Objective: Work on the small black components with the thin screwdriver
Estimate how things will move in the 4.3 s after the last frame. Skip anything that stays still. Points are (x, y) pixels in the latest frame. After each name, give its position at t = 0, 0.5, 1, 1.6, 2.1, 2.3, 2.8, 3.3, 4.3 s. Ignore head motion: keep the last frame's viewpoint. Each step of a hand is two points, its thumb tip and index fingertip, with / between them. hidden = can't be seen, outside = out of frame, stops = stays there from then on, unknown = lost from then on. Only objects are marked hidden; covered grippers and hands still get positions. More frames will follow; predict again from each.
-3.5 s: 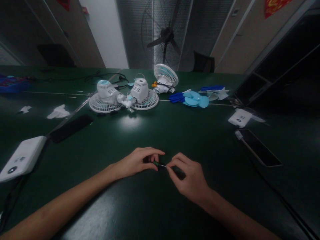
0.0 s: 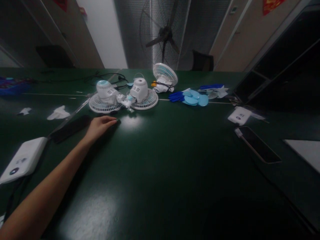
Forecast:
thin screwdriver: hidden (183, 148) (181, 149) (181, 150) (180, 150) (180, 150) (179, 150) (177, 151) (169, 165)
small black component: (118, 122) (121, 125) hidden hidden hidden (114, 122) (117, 122) (121, 127) (160, 163)
left hand: (117, 122)/(116, 121) (120, 123)/(120, 122) (114, 121)/(116, 119) (107, 121)/(111, 117) (111, 122)/(112, 120) (113, 122)/(115, 121) (116, 123)/(116, 121) (119, 127)/(121, 125) (162, 169)/(167, 157)

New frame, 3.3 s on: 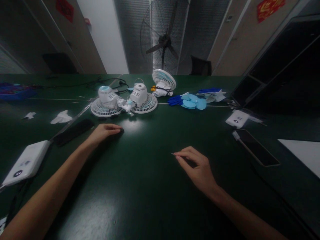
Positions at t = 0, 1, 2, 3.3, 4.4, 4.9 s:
thin screwdriver: (175, 154) (168, 168) (166, 161) stops
small black component: (122, 130) (159, 166) (159, 166) (105, 128) hidden hidden
small black component: hidden hidden hidden (111, 123) (111, 122) (123, 129)
left hand: (119, 130)/(121, 128) (160, 171)/(165, 160) (162, 174)/(167, 158) (106, 129)/(103, 128) (111, 124)/(108, 123) (123, 131)/(122, 128)
right hand: (179, 158)/(174, 156) (172, 170)/(166, 169) (172, 164)/(167, 163) stops

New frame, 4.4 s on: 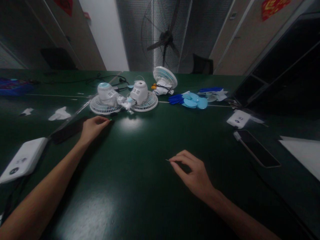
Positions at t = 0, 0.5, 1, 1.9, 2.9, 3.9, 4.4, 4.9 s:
thin screwdriver: (169, 161) (169, 161) (165, 165) (165, 169) (165, 170) (165, 167) (167, 164) (171, 158)
small black component: (110, 120) (123, 127) (156, 163) (160, 170) (160, 168) (158, 165) (160, 164) (158, 157)
left hand: (110, 122)/(108, 121) (122, 129)/(122, 126) (156, 168)/(158, 164) (161, 175)/(162, 171) (157, 174)/(166, 156) (159, 170)/(162, 167) (158, 169)/(161, 165) (153, 166)/(159, 163)
right hand: (174, 163)/(170, 162) (174, 163)/(170, 162) (170, 168)/(166, 167) (169, 171)/(164, 170) (169, 172)/(164, 170) (171, 169)/(166, 168) (174, 166)/(169, 164) (176, 161)/(172, 160)

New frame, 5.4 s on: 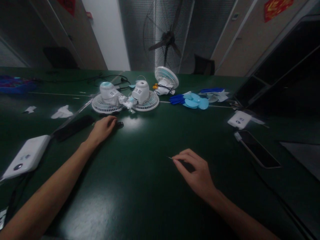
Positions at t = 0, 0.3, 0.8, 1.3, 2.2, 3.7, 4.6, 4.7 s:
thin screwdriver: (171, 158) (172, 159) (171, 159) (171, 159) (171, 159) (165, 163) stops
small black component: (119, 125) (119, 125) (119, 125) (121, 124) (122, 125) (160, 164) (109, 119) (107, 121)
left hand: (116, 123)/(117, 120) (112, 122)/(112, 118) (118, 123)/(117, 121) (121, 124)/(119, 123) (122, 127)/(123, 125) (158, 171)/(166, 160) (110, 124)/(108, 117) (109, 127)/(105, 121)
right hand: (177, 161)/(173, 160) (177, 162)/(173, 160) (176, 162)/(172, 161) (176, 162)/(172, 161) (176, 162)/(172, 161) (171, 166)/(166, 165) stops

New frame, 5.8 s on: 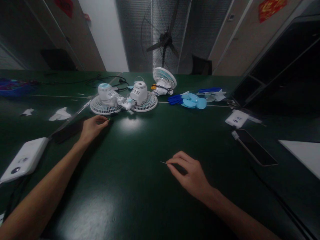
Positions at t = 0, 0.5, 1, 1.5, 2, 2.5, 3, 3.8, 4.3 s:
thin screwdriver: (165, 163) (165, 163) (165, 163) (165, 160) (175, 151) (178, 148) stops
small black component: (110, 121) (114, 121) (157, 160) (159, 163) (160, 162) (160, 162) (160, 160) (132, 128) hidden
left hand: (109, 122)/(107, 121) (113, 123)/(112, 120) (153, 162)/(157, 159) (156, 168)/(160, 162) (158, 161)/(163, 155) (159, 153)/(161, 154) (156, 167)/(161, 166) (129, 132)/(131, 130) (106, 123)/(106, 122)
right hand: (171, 165)/(166, 164) (171, 165)/(166, 165) (171, 166)/(167, 165) (171, 164)/(166, 163) (179, 155)/(175, 153) (181, 151)/(178, 151) (180, 149)/(177, 151) stops

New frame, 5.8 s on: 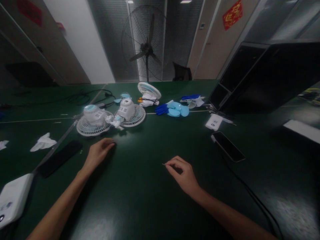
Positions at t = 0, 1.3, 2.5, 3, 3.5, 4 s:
thin screwdriver: (165, 164) (156, 178) (161, 170) stops
small black component: (114, 144) (152, 177) (154, 175) (125, 146) (115, 146) (117, 145)
left hand: (115, 145)/(113, 143) (154, 184)/(157, 173) (153, 183)/(158, 171) (124, 150)/(126, 145) (109, 144)/(110, 143) (115, 146)/(113, 142)
right hand: (167, 166)/(165, 168) (161, 180)/(158, 180) (164, 172)/(162, 173) stops

